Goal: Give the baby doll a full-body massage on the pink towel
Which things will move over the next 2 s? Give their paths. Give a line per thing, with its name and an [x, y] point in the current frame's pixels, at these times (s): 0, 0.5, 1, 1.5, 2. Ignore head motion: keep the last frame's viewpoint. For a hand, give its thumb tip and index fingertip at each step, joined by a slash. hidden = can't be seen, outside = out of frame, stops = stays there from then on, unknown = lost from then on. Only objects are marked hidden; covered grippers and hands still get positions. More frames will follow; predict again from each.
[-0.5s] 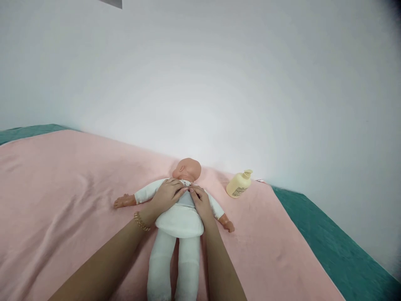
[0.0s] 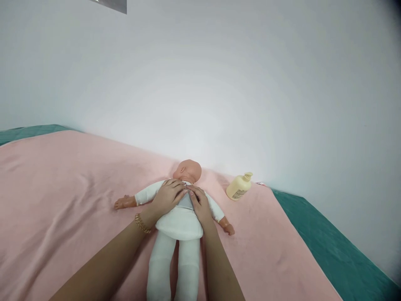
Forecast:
left hand: [186, 191]/[188, 190] [185, 191]/[188, 190] [168, 187]/[165, 197] unknown
right hand: [191, 192]/[186, 187] [191, 192]/[185, 188] [194, 197]/[190, 190] [183, 191]/[196, 181] [181, 188]/[194, 185]

